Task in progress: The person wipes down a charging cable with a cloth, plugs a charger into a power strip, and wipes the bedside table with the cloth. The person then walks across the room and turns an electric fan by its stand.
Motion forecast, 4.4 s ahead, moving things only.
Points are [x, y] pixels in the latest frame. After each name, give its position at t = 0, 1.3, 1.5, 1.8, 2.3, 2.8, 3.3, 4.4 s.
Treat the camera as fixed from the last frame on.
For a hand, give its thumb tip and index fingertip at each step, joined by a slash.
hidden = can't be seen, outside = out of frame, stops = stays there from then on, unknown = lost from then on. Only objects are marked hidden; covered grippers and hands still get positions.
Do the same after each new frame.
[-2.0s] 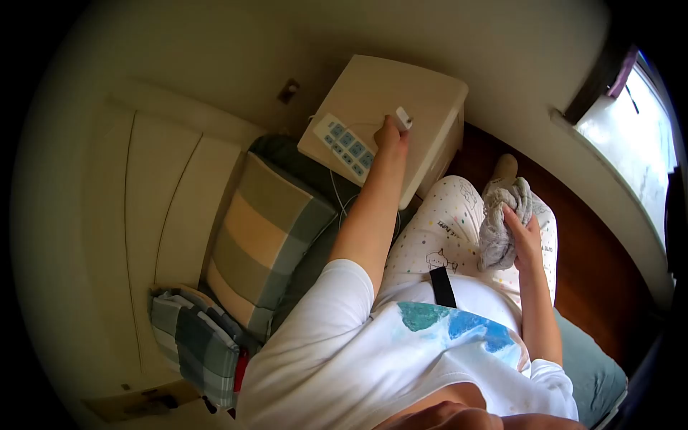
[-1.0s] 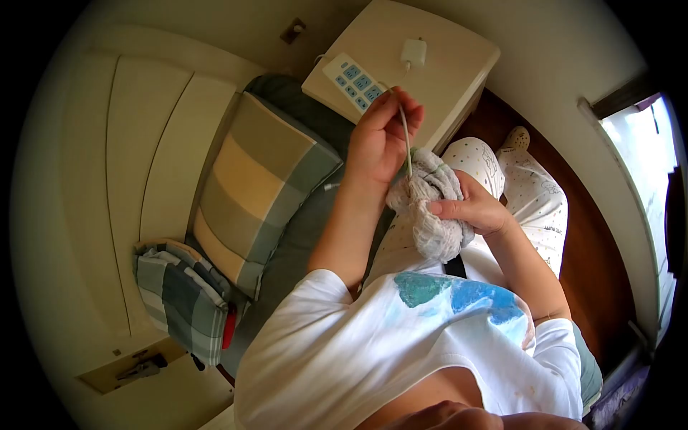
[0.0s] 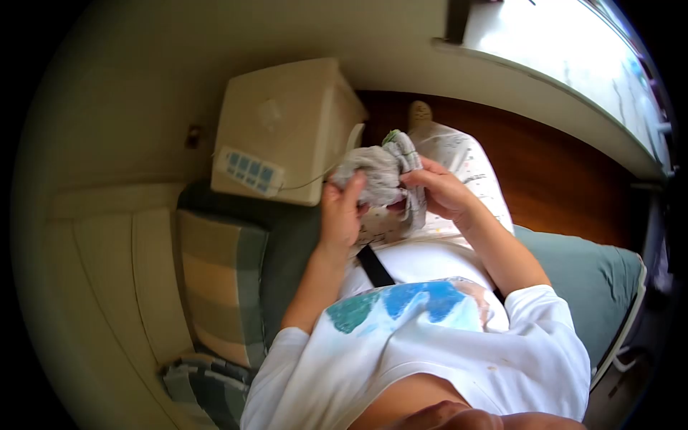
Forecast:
gray cleaning cloth: [382, 174] [517, 121] [461, 153] [440, 189] [453, 193] [520, 160] [459, 163] [456, 186]
white charging cable: [312, 181] [432, 115] [407, 71] [397, 143] [399, 134] [443, 174] [415, 160] [426, 174]
left hand: [359, 174]/[360, 163] [429, 89]/[438, 86] [415, 73]/[425, 69] [348, 89]/[356, 86] [323, 163]/[329, 155] [432, 183]/[444, 178] [450, 188]/[450, 191] [411, 142]/[421, 134]
right hand: [406, 176]/[391, 163] [530, 119]/[514, 101] [463, 157]/[445, 144] [431, 193]/[423, 191] [452, 186]/[442, 188] [534, 149]/[514, 143] [460, 160]/[450, 150] [466, 168]/[447, 169]

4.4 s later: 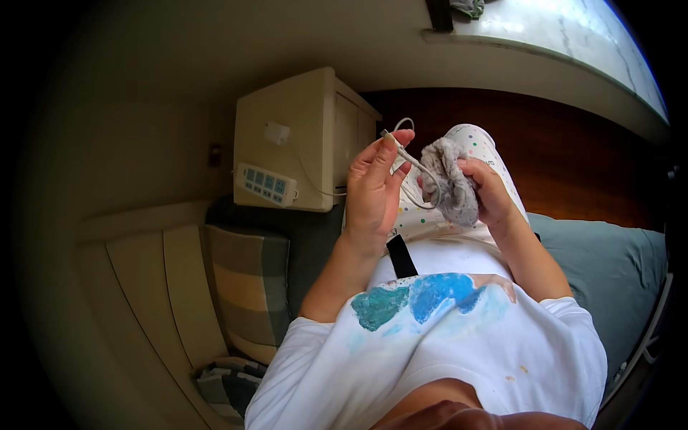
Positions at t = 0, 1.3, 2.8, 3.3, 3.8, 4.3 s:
gray cleaning cloth: [451, 181] [429, 201] [418, 201] [448, 149] [392, 172] [413, 215]
white charging cable: [414, 172] [387, 173] [369, 173] [358, 188] [372, 192] [363, 179]
left hand: [388, 144]/[399, 134] [357, 154]/[363, 146] [330, 159]/[333, 151] [320, 162]/[327, 155] [358, 161]/[359, 157] [313, 158]/[313, 153]
right hand: [459, 161]/[440, 164] [421, 184]/[409, 195] [414, 183]/[398, 194] [455, 117]/[434, 129] [377, 181]/[371, 171] [413, 228]/[397, 215]

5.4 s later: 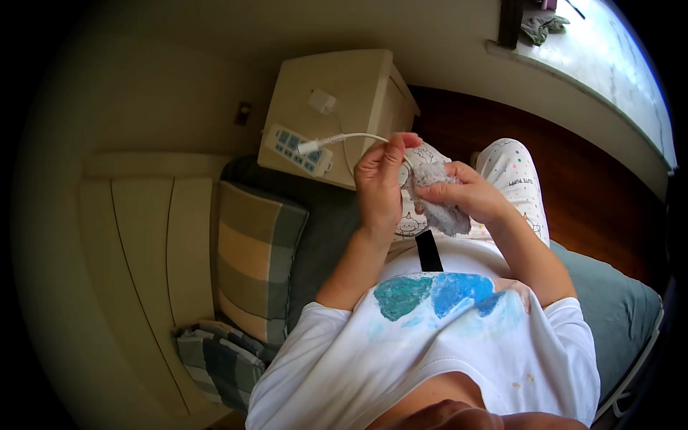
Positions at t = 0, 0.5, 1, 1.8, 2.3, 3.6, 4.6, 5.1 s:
gray cleaning cloth: [439, 196] [449, 210] [445, 218] [398, 230] [422, 193] [416, 162] [401, 174] [404, 181]
white charger block: [321, 101] [321, 101] [321, 101] [321, 101] [321, 101] [338, 121] [360, 141] [351, 133]
white charging cable: [382, 140] [405, 166] [365, 175] [351, 223] [352, 204] [367, 149] [302, 256] [295, 256]
left hand: [393, 142]/[410, 141] [373, 131]/[398, 124] [281, 132]/[303, 128] [315, 206]/[322, 221] [305, 191]/[318, 186] [367, 153]/[370, 150] [363, 143]/[376, 145] [362, 142]/[364, 127]
right hand: [426, 193]/[417, 190] [433, 207]/[427, 202] [430, 219]/[421, 213] [406, 247]/[406, 232] [424, 168]/[412, 175] [416, 142]/[407, 149] [393, 171]/[391, 170] [396, 161]/[390, 162]

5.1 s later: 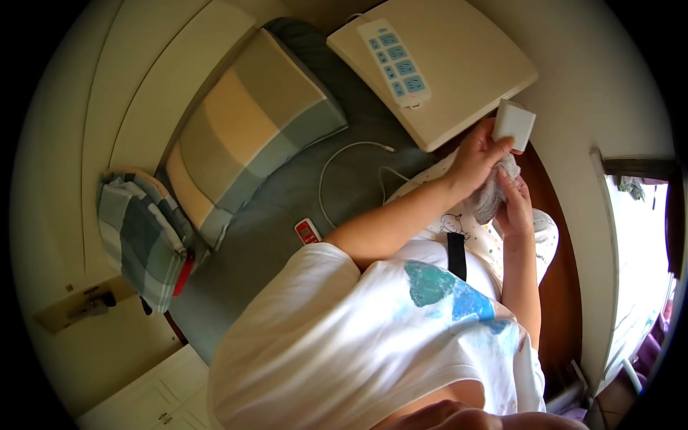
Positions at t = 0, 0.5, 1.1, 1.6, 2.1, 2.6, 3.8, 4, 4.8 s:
gray cleaning cloth: [492, 191] [498, 215] [498, 231] [501, 221] [487, 215] [518, 205] [511, 277] [512, 271] [495, 229]
white charger block: [514, 125] [523, 122] [519, 115] [540, 112] [558, 101] [599, 150] [460, 52] [465, 62] [470, 58]
white charging cable: [325, 172] [319, 177] [326, 178] [335, 178] [527, 165] [393, 181] [494, 182] [496, 174] [492, 189]
left hand: [512, 140]/[513, 125] [528, 135]/[531, 123] [519, 120]/[518, 112] [529, 115]/[528, 113] [518, 91]/[522, 93] [547, 125]/[548, 124] [439, 50]/[445, 53] [449, 59]/[457, 65] [498, 168]/[503, 177]
right hand: [504, 172]/[492, 164] [514, 200]/[504, 189] [503, 214]/[498, 206] [507, 203]/[499, 194] [505, 196]/[491, 179] [530, 178]/[518, 168] [519, 265]/[509, 260] [516, 255]/[508, 252] [496, 205]/[487, 204]

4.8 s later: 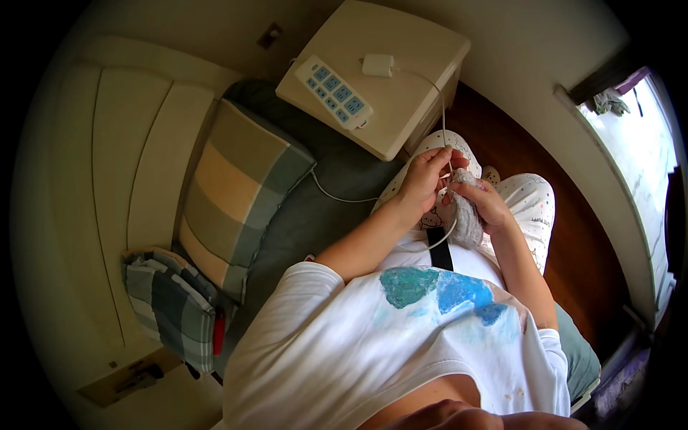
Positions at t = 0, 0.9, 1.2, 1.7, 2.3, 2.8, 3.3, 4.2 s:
gray cleaning cloth: [464, 209] [481, 214] [477, 212] [481, 234] [491, 219] [480, 210] [472, 223] [504, 215]
white charging cable: [448, 172] [450, 161] [460, 161] [448, 172] [471, 174] [471, 159] [445, 158] [399, 167]
left hand: [447, 149]/[458, 156] [456, 157]/[473, 172] [461, 146]/[472, 155] [410, 101]/[420, 107] [457, 151]/[466, 157] [469, 156]/[484, 160] [412, 102]/[419, 101] [390, 97]/[402, 97]
right hand: [456, 185]/[450, 188] [475, 191]/[466, 194] [472, 191]/[464, 193] [476, 221]/[470, 221] [489, 198]/[478, 203] [478, 185]/[467, 190] [466, 208]/[457, 211] [528, 197]/[496, 183]

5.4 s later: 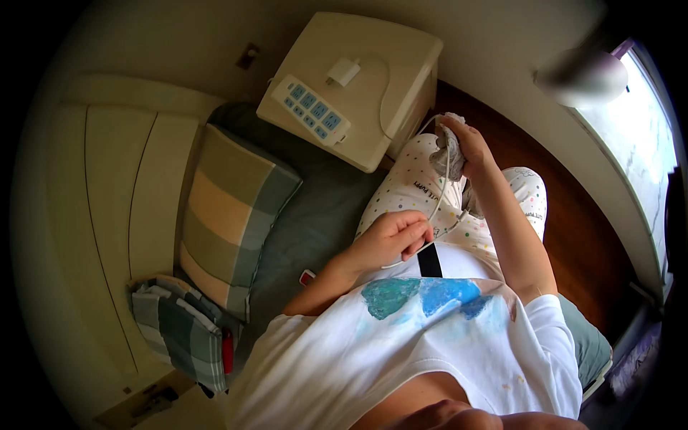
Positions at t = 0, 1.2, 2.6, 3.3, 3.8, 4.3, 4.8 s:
gray cleaning cloth: [448, 148] [443, 205] [496, 141] [478, 152] [432, 186] [427, 190] [441, 165]
white charging cable: [446, 177] [464, 166] [456, 171] [446, 179] [462, 153] [459, 152] [434, 126]
left hand: [425, 228]/[425, 242] [422, 189]/[422, 193] [429, 205]/[432, 223] [421, 209]/[420, 226] [383, 194]/[396, 195] [392, 220]/[396, 200] [361, 215]/[358, 202]
right hand: [443, 119]/[439, 128] [440, 193]/[431, 182] [498, 116]/[487, 113] [472, 128]/[465, 127] [417, 174]/[417, 164] [418, 167]/[412, 165] [432, 148]/[430, 147]

